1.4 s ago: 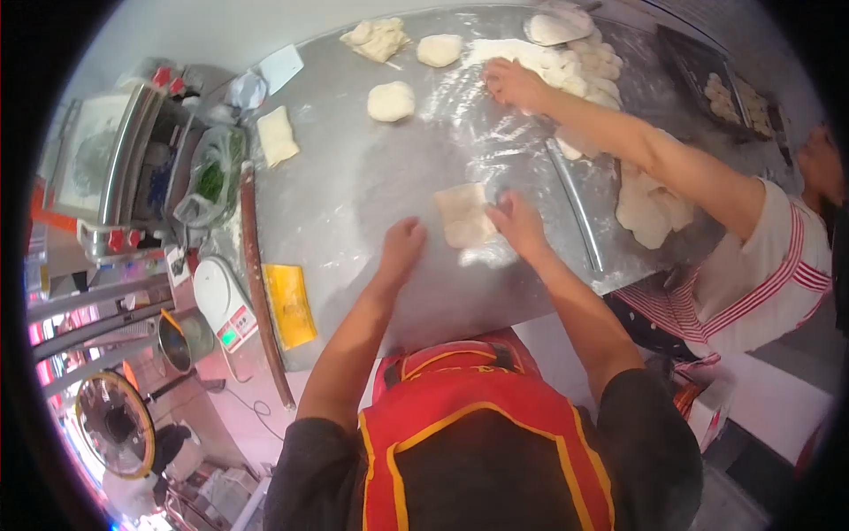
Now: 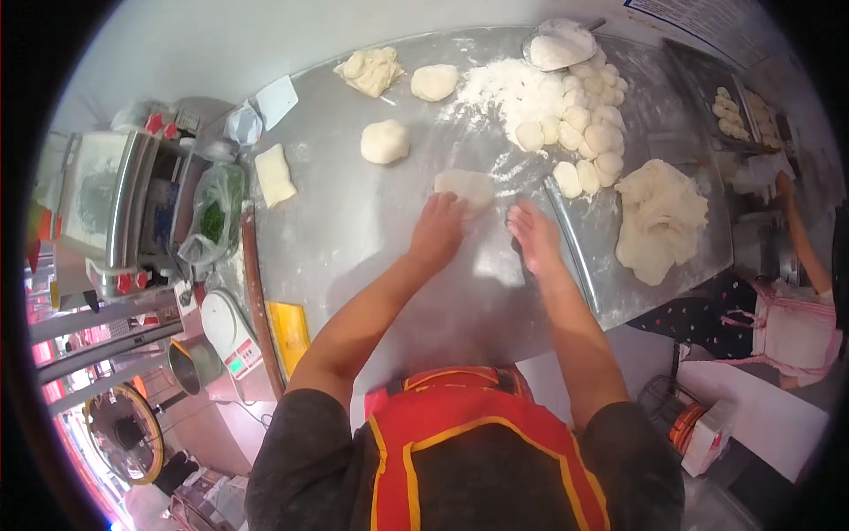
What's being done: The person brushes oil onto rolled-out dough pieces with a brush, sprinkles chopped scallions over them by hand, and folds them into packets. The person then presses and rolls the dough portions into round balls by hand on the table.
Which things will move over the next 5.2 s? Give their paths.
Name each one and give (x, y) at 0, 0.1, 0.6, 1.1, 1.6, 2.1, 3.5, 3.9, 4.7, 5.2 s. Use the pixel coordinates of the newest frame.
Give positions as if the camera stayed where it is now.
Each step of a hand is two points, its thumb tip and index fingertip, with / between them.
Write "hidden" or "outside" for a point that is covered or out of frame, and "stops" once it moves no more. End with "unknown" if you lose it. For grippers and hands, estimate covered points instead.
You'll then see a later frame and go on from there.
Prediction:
pale filled dough portion: (463, 194) (465, 194) (462, 191) (456, 198) (459, 207) (463, 222) (321, 199) stops
pale filled dough portion: (275, 175) (275, 175) (275, 175) (275, 175) (275, 175) (275, 175) (418, 188) (440, 211) (443, 224) (444, 236)
left hand: (463, 222)/(463, 199) (471, 200)/(470, 174) (484, 192)/(475, 159) (442, 180)/(427, 170) (443, 217)/(440, 212) (449, 209)/(442, 200) (401, 188)/(386, 179) (440, 216)/(416, 195) (429, 203)/(427, 186) (441, 248)/(441, 225)
right hand: (529, 201)/(516, 204) (536, 194)/(516, 201) (519, 162)/(497, 180) (469, 178)/(479, 156) (450, 185)/(445, 164) (459, 203)/(467, 181) (465, 184)/(470, 157) (458, 216)/(462, 193) (445, 203)/(451, 191) (453, 231)/(450, 212)

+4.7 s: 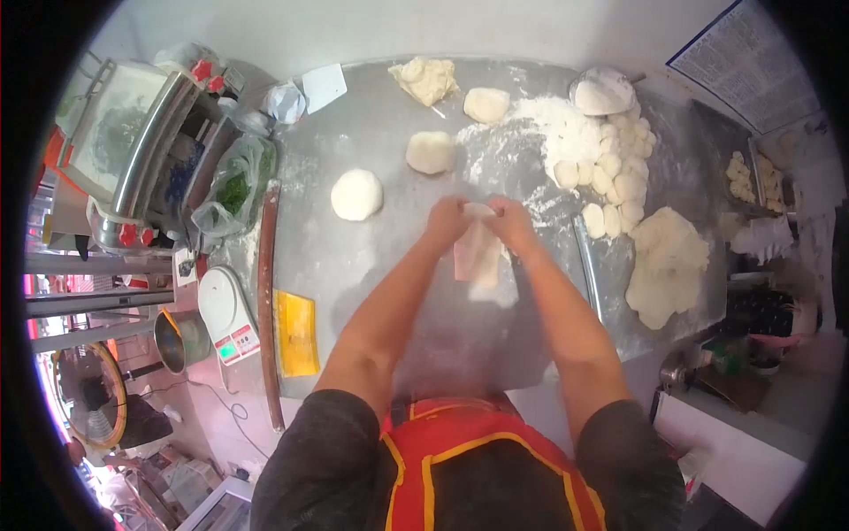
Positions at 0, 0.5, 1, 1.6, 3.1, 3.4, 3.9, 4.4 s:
pale filled dough portion: (478, 243) (479, 255) (450, 259) (473, 276) (460, 244) (459, 244) (448, 253) (463, 285)
left hand: (467, 220)/(466, 203) (472, 266)/(476, 244) (398, 281)/(393, 267) (459, 283)/(462, 259) (474, 253)/(465, 218) (472, 255)/(462, 216) (427, 274)/(409, 256) (456, 283)/(443, 266)
right hand: (483, 223)/(488, 213) (489, 251)/(488, 232) (464, 261)/(479, 247) (481, 278)/(478, 260) (512, 228)/(485, 243) (480, 204)/(472, 220) (451, 245)/(452, 228) (463, 263)/(470, 263)

